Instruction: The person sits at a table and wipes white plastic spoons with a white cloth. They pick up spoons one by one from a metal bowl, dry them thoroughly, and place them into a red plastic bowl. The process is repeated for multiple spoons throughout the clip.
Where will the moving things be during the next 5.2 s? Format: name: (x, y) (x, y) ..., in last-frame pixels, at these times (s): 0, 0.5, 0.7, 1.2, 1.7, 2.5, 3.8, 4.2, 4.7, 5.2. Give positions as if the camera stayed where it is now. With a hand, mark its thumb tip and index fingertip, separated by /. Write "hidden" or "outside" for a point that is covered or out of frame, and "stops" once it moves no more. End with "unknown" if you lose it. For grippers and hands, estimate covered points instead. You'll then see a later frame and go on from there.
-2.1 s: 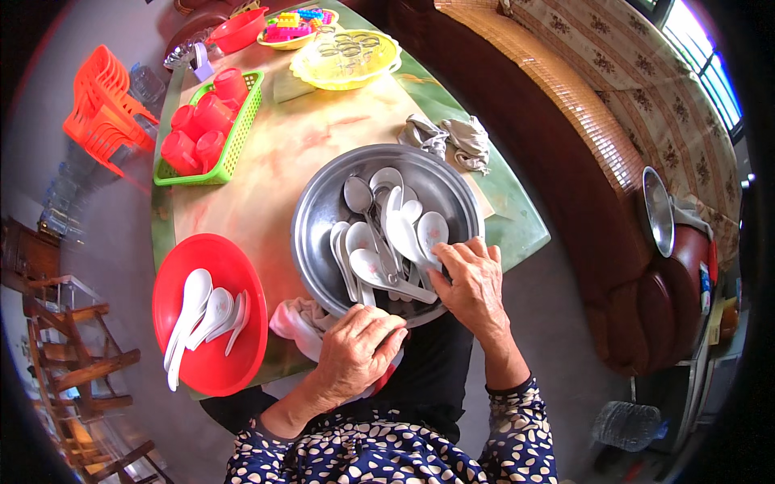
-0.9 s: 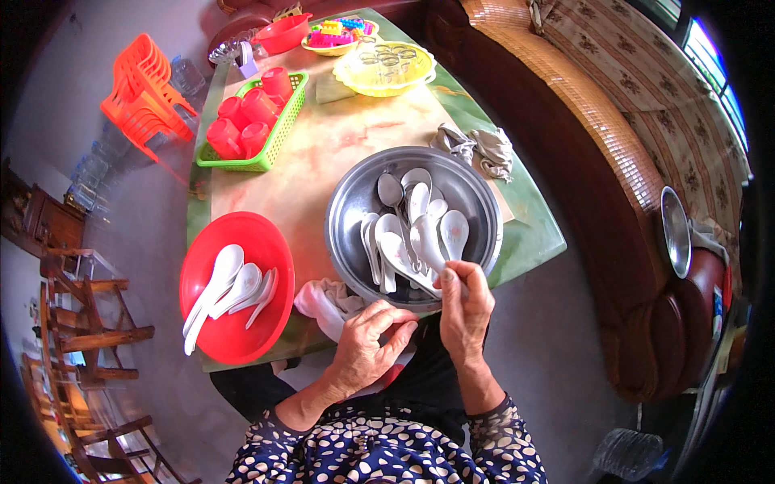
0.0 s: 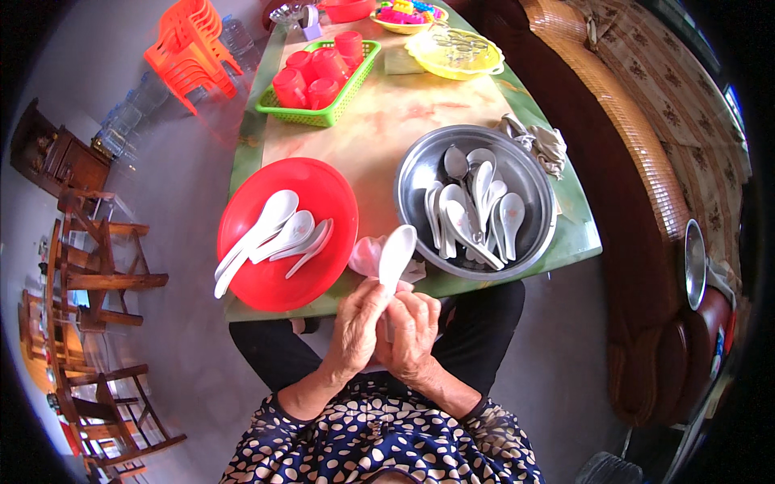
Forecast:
white plastic soup spoon: (395, 258) (323, 270) (329, 269) (339, 271) (349, 283) (350, 284) (354, 280) (354, 286) (351, 291) (356, 295)
white cloth: (369, 257) (369, 257) (370, 258) (350, 277) (359, 260) (362, 259) (352, 313) (373, 274) (357, 286) (355, 297)
left hand: (381, 285)/(402, 288) (322, 292)/(344, 296) (327, 295)/(346, 289) (337, 304)/(350, 288) (350, 310)/(363, 295) (351, 307)/(359, 278) (343, 314)/(357, 290) (345, 302)/(373, 308) (362, 314)/(377, 326) (355, 315)/(375, 334)
right hand: (381, 310)/(389, 296) (374, 283)/(371, 249) (383, 269)/(373, 245) (360, 296)/(343, 275) (368, 277)/(360, 258) (370, 276)/(363, 257) (360, 321)/(349, 304) (376, 283)/(375, 263) (353, 279)/(348, 263) (352, 321)/(345, 285)

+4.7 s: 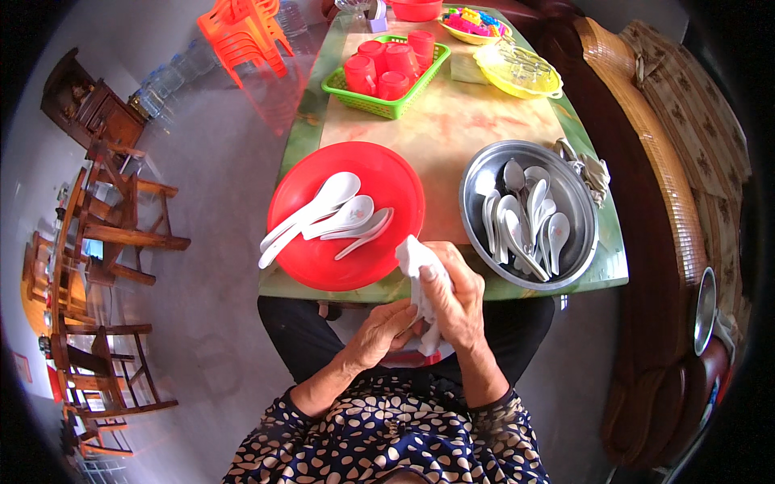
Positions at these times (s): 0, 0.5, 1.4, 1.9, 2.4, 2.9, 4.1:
white plastic soup spoon: (411, 281) (415, 286) (415, 259) (416, 273) (407, 253) (405, 253) (377, 243)
white cloth: (424, 276) (420, 286) (415, 291) (425, 261) (419, 306) (421, 312) (396, 277)
left hand: (413, 305)/(424, 320) (406, 306)/(421, 327) (393, 298)/(405, 280) (404, 302)/(414, 294) (406, 287)/(411, 275) (388, 236)/(423, 226) (358, 227)/(372, 210)
right hand: (422, 268)/(416, 253) (411, 309)/(412, 273) (397, 314)/(402, 288) (430, 251)/(429, 237) (415, 283)/(407, 269) (409, 291)/(401, 276) (398, 283)/(408, 247)

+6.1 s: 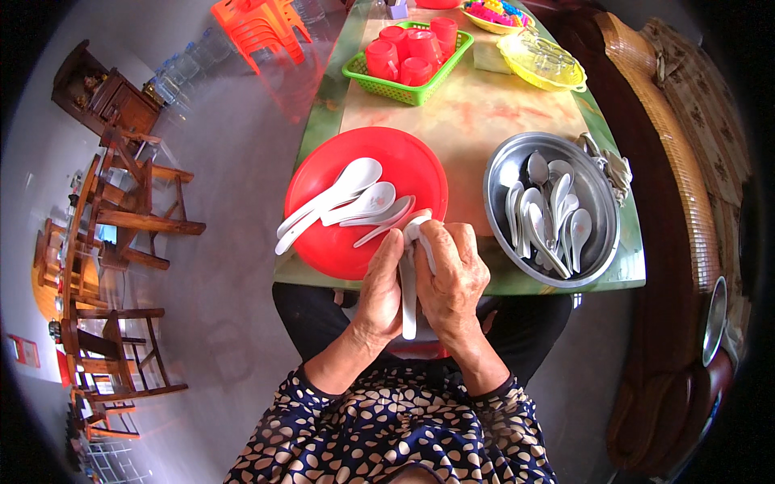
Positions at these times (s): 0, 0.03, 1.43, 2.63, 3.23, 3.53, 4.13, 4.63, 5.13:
white plastic soup spoon: (408, 269) (407, 269) (382, 249) (387, 237) (420, 278) (422, 287) (444, 286) (373, 202) (377, 207)
white cloth: (419, 230) (419, 231) (395, 354) (420, 338) (453, 266) (441, 274) (445, 343) (450, 317) (456, 300)
left hand: (391, 230)/(425, 213) (390, 229)/(425, 212) (349, 218)/(384, 197) (391, 258)/(402, 287) (420, 306)/(418, 329) (423, 311)/(416, 333) (431, 309)/(428, 334) (364, 215)/(359, 240) (366, 212)/(354, 219)
right hand: (425, 247)/(427, 229) (423, 249)/(424, 231) (408, 353)/(393, 339) (414, 333)/(409, 329) (449, 258)/(457, 244) (437, 277)/(447, 245) (446, 285)/(421, 287) (450, 292)/(438, 295) (455, 280)/(443, 284)

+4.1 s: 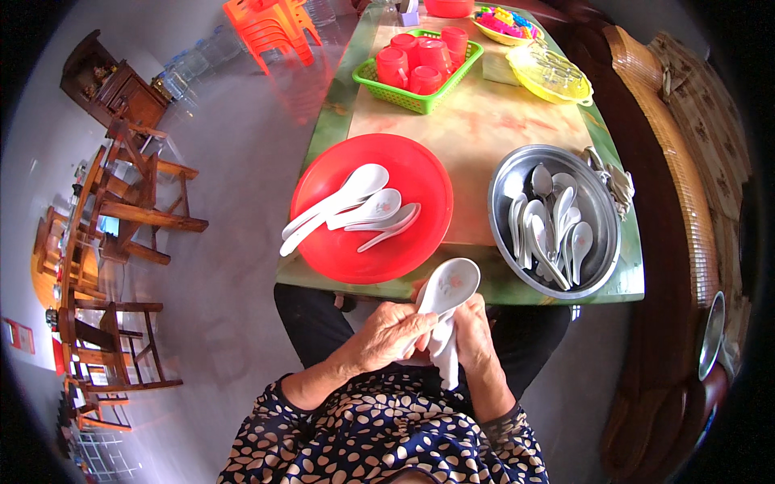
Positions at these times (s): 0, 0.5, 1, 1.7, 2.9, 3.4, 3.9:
white plastic soup spoon: (446, 293) (378, 206) (382, 211) (382, 204) stops
white cloth: (444, 348) (451, 324) (456, 307) (455, 315) (474, 331) (479, 341) (556, 290)
white plastic soup spoon: (542, 244) (542, 244) (542, 244) (542, 244) (549, 239) (537, 242) (537, 266)
left hand: (433, 315)/(429, 339) (370, 219)/(363, 244) (372, 216)/(360, 224) (442, 235)/(433, 230) (540, 267)/(551, 255) (500, 230)/(499, 235) (487, 285)/(487, 287)
right hand: (448, 292)/(423, 293) (451, 299)/(439, 301) (456, 288)/(445, 291) (454, 296)/(440, 298) (475, 311)/(457, 317) (479, 329)/(466, 324) (545, 281)/(567, 241)

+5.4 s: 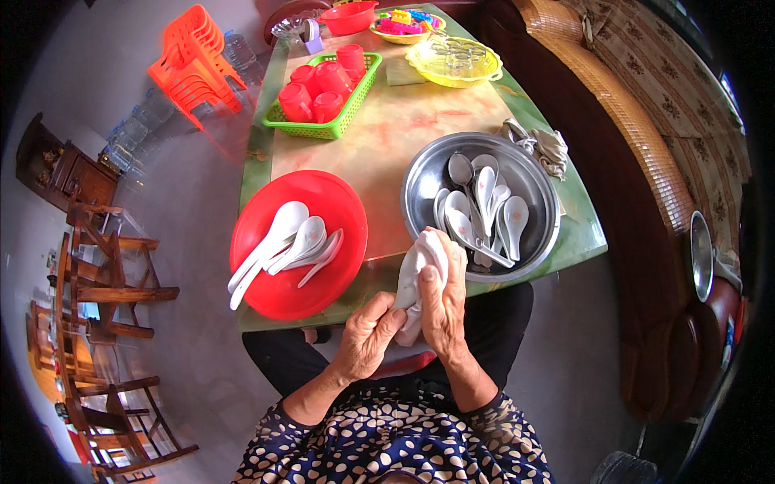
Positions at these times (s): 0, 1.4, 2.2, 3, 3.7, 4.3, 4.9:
white cloth: (420, 272) (408, 274) (408, 273) (383, 287) (378, 284) (385, 287) (387, 259)
white plastic soup spoon: (409, 284) (400, 289) (398, 286) (391, 260) (388, 262) (382, 265) (378, 288)
left hand: (401, 314)/(406, 310) (386, 302)/(404, 289) (386, 301)/(407, 290) (360, 278)/(378, 261) (358, 277)/(387, 282) (357, 276)/(379, 269) (357, 274)/(384, 264)
right hand: (423, 268)/(432, 232) (421, 253)/(420, 230) (424, 259)/(432, 232) (387, 308)/(383, 285) (389, 297)/(383, 273) (387, 301)/(384, 274) (395, 278)/(393, 261)

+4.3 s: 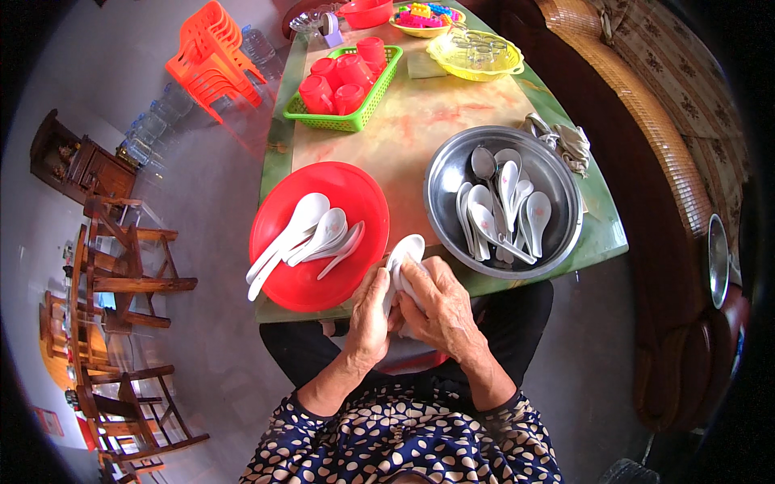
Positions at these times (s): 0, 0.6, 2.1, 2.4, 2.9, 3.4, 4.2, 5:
white cloth: (406, 281) (409, 252) (388, 307) (420, 302) (391, 279) (395, 257) (392, 323) (421, 272)
white plastic soup spoon: (403, 258) (399, 281) (383, 258) (372, 256) (392, 250) (390, 282) (372, 255) (403, 281)
left hand: (377, 268)/(400, 261) (377, 266)/(405, 257) (349, 260)/(396, 248) (344, 258)/(383, 239) (359, 267)/(394, 252) (372, 273)/(403, 251) (362, 262)/(380, 250) (393, 289)/(416, 294)
right hand: (407, 294)/(405, 267) (416, 271)/(415, 254) (387, 324)/(381, 287) (427, 306)/(428, 276) (386, 297)/(394, 257) (398, 278)/(396, 256) (394, 332)/(386, 312) (420, 267)/(411, 249)

